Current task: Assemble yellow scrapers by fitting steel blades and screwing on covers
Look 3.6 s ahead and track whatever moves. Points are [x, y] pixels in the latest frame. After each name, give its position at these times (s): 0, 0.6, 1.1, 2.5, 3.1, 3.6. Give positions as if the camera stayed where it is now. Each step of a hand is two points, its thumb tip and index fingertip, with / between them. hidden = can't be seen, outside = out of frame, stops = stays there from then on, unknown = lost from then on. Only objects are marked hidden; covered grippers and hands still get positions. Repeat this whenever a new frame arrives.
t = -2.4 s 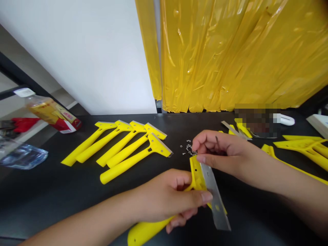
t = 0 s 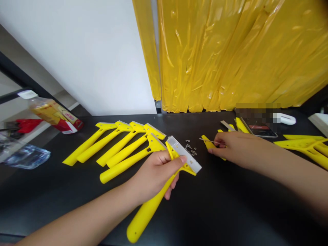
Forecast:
yellow scraper handle: [159, 191] [160, 195] [161, 199] [161, 185] stops
steel scraper blade: [184, 154] [189, 161] [188, 167] [186, 144] [185, 145] [182, 142]
yellow blade cover plate: [212, 147] [202, 154] [192, 164] [182, 150] [181, 150] [179, 148]
small thin screwdriver: [213, 141] [211, 138] hidden [218, 144] [202, 129] [218, 141]
left hand: [189, 156]/[177, 178] [193, 163]/[181, 184] [191, 162]/[182, 188] [186, 156]/[181, 162] [184, 154]/[182, 160] [181, 151]/[178, 160]
right hand: [212, 152]/[221, 150] [194, 157]/[201, 159] [188, 173]/[193, 169] [195, 147]/[203, 158] [203, 138]/[196, 140] [197, 140]/[200, 150]

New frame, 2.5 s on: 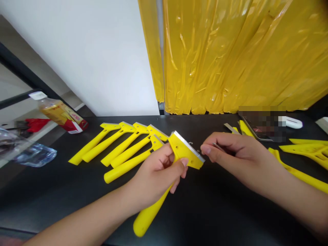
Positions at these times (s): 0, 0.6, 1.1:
small thin screwdriver: [221, 147] [205, 132] [221, 143]
left hand: [189, 158]/[184, 164] [188, 156]/[185, 162] [184, 153]/[181, 161]
right hand: [198, 149]/[206, 161] [206, 140]/[199, 142] [200, 142]/[202, 152]

